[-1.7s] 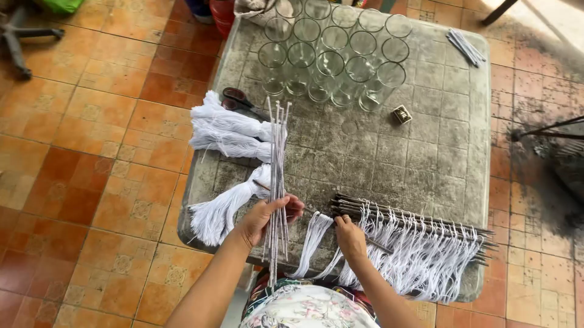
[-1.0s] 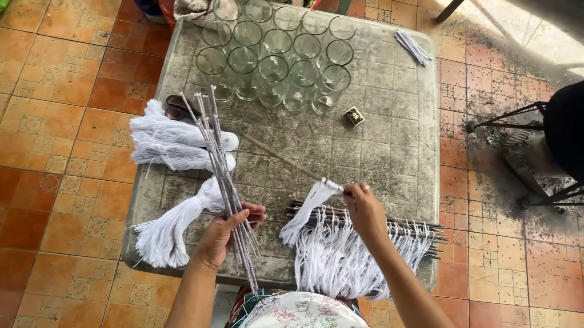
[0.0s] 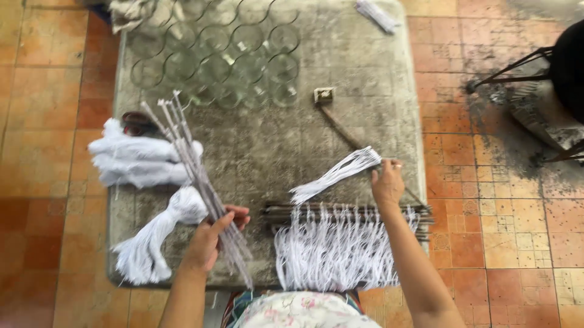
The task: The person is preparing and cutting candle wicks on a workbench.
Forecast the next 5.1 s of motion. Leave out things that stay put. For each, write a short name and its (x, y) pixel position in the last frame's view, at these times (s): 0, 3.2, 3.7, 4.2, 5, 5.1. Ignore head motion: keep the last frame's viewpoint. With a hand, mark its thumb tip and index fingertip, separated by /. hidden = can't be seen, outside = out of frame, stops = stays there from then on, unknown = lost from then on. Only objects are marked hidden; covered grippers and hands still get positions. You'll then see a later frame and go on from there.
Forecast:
metal rod with white strings: (372, 157) (341, 190) stops
bundle of long waxed wicks: (203, 185) (261, 230) (225, 254) (228, 256) (208, 256) (203, 261)
black and red scissors: (146, 125) (151, 215) (148, 262) stops
short waxed wick: hidden hidden (210, 258) (214, 237) (248, 249) (248, 249)
short waxed wick: hidden hidden (164, 300) (174, 282) (197, 297) (197, 297)
left hand: (230, 217)/(239, 211) (173, 211)/(172, 206) (198, 270)/(196, 264) (204, 256)/(201, 240) (213, 262)/(214, 239) (215, 270)/(206, 244)
right hand: (376, 173)/(383, 163) (267, 257)/(280, 240) (235, 270)/(254, 250) (239, 272)/(252, 256) (232, 269)/(236, 261) (245, 262)/(255, 259)

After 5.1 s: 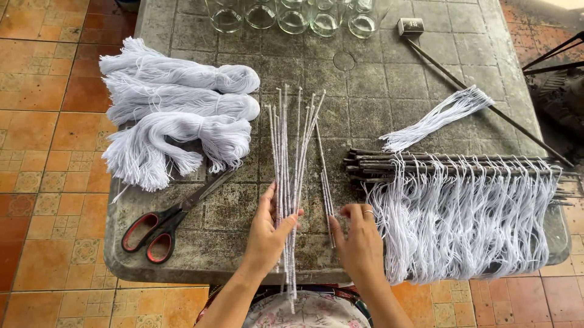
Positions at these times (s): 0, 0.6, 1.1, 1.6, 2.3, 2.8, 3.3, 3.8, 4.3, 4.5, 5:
bundle of long waxed wicks: (287, 187) (281, 182) (281, 184) (285, 184) (278, 178) stops
short waxed wick: (329, 202) (329, 202) (327, 199) (328, 198) (332, 206) (343, 206) (339, 213) (326, 241) (317, 242) (316, 242) (313, 233)
long waxed wick: (322, 164) (322, 166) (317, 192) (317, 192) (324, 215) (328, 202) hidden hidden hidden hidden hidden
left hand: (295, 218)/(276, 180) (289, 221)/(281, 191) (310, 227)/(313, 211) (316, 238)/(315, 215) (306, 201)/(306, 199) (311, 234)/(316, 208) (305, 202)/(307, 201) (316, 196)/(320, 201) (317, 201)/(319, 199) (316, 200)/(317, 197) (314, 206)/(316, 197)
right hand: (332, 217)/(345, 215) (338, 224)/(343, 223) (325, 229)/(329, 225) (332, 213)/(341, 212) (331, 225)/(323, 221) (338, 218)/(338, 221) (341, 230)/(343, 230) (327, 240)/(321, 241) (319, 242)/(311, 239) (320, 240)/(311, 236) (323, 229)/(316, 225)

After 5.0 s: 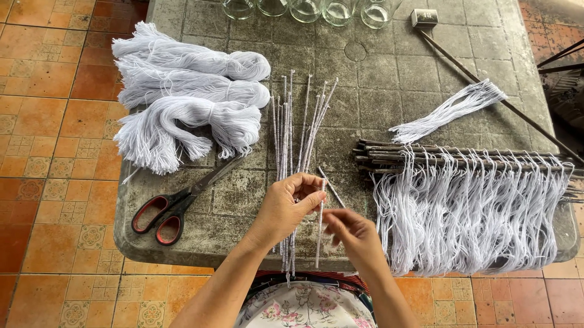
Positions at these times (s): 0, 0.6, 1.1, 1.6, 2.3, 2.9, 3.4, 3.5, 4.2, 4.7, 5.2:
bundle of long waxed wicks: (292, 164) (292, 164) (284, 173) (282, 175) (256, 156) stops
short waxed wick: (320, 224) (302, 177) (309, 185) (324, 181) (326, 185) (316, 202) (323, 195) (323, 193) (326, 202) (326, 208) (318, 242)
long waxed wick: hidden hidden hidden (301, 178) (284, 142) (314, 132) (325, 131) (325, 131) (329, 147) (325, 148) (301, 205)
left hand: (322, 197)/(324, 188) (302, 179)/(302, 164) (283, 182)/(278, 164) (300, 207)/(304, 195) (295, 199)/(296, 189) (319, 190)/(317, 180) (328, 250)/(313, 186) (328, 249)/(314, 188) (328, 257)/(314, 194) (331, 267)/(312, 187) (281, 198)/(281, 204)
right hand: (330, 222)/(322, 217) (316, 208)/(311, 212) (297, 198)/(301, 198) (317, 187)/(317, 177) (325, 188)/(317, 173) (312, 209)/(304, 201) (321, 207)/(313, 201) (322, 210)/(311, 203) (323, 217)/(313, 208) (323, 228)/(311, 217) (322, 264)/(309, 260)

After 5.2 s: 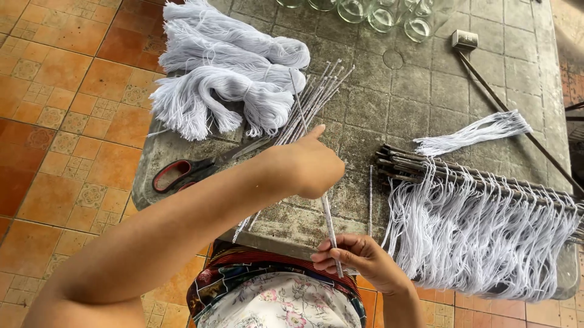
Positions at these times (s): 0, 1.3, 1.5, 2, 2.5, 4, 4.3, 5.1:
short waxed wick: (332, 232) (346, 218) (359, 194) (361, 180) (360, 179) (333, 217) (331, 220) (337, 210)
long waxed wick: (323, 193) (333, 173) (328, 189) (344, 214) (342, 217) (334, 221) (330, 221) (336, 214)
left hand: (306, 182)/(304, 188) (304, 160)/(314, 158) (308, 175)/(324, 182) (342, 212)/(329, 199) (322, 220)/(335, 212) (323, 174)/(331, 169) (315, 170)/(313, 171) (327, 159)/(324, 163)
right hand: (334, 253)/(320, 248) (344, 230)/(332, 221) (357, 206)/(345, 196) (355, 196)/(344, 186) (359, 190)/(343, 178) (333, 233)/(318, 231) (332, 234)/(315, 231) (337, 217)/(324, 210)

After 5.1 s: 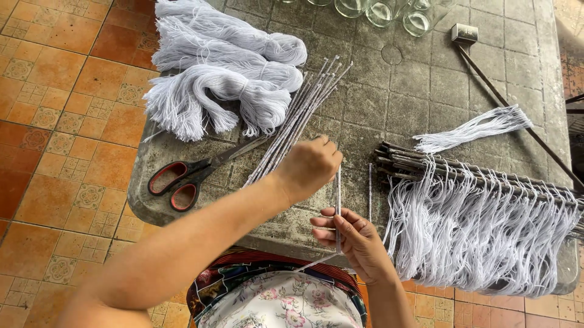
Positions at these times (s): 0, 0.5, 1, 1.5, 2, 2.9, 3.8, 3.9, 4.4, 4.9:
black and red scissors: (205, 168) (205, 168) (217, 169) (273, 216) (323, 215) (299, 186) (322, 220) stops
short waxed wick: (339, 210) (332, 204) (360, 197) (378, 175) (371, 188) (393, 165) (380, 180) (379, 183) (388, 185) hidden
long waxed wick: (338, 214) (330, 204) (354, 193) (378, 177) (373, 191) (396, 167) (360, 176) (359, 180) (359, 183) (355, 177)
left hand: (328, 158)/(325, 162) (297, 169)/(292, 146) (196, 199)/(203, 166) (272, 250)/(291, 223) (311, 251)/(334, 233) (304, 203)/(315, 206) (314, 241)/(325, 240) (313, 234)/(325, 234) (303, 233)/(320, 232) (321, 238)/(321, 241)
right hand: (338, 218)/(325, 210) (335, 214)/(321, 203) (361, 247)/(352, 230) (389, 194)/(391, 181) (388, 202)/(388, 193) (413, 187)/(415, 176) (377, 183)/(376, 177) (376, 187)/(375, 183) (371, 190)/(371, 184) (353, 184)/(350, 175)

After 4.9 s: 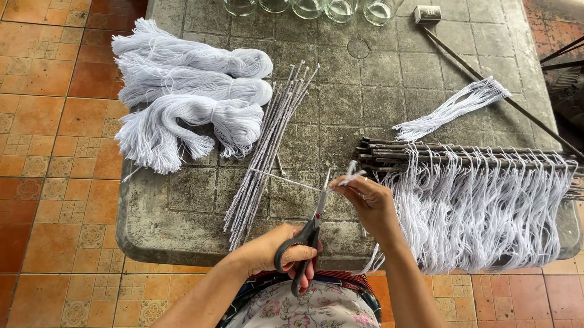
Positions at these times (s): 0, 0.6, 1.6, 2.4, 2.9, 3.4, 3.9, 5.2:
black and red scissors: (313, 230) (309, 229) (299, 255) (296, 230) (304, 214) stops
short waxed wick: hidden hidden hidden (365, 178) (345, 184) (326, 189) (315, 182) (274, 179)
long waxed wick: (339, 185) (341, 181) (265, 169) (350, 198) stops
left hand: (314, 254)/(316, 256) (308, 247)/(315, 256) (283, 285)/(318, 275) (305, 251)/(301, 232) (302, 223)/(292, 197) (267, 206)/(265, 201) (242, 204)/(235, 191) (244, 200)/(252, 196)
right hand: (340, 192)/(334, 184) (347, 184)/(343, 177) (280, 180)/(284, 188) (372, 203)/(369, 213) (345, 210)/(337, 215) (327, 212)/(319, 215) (314, 207)/(307, 210) (274, 189)/(266, 193)

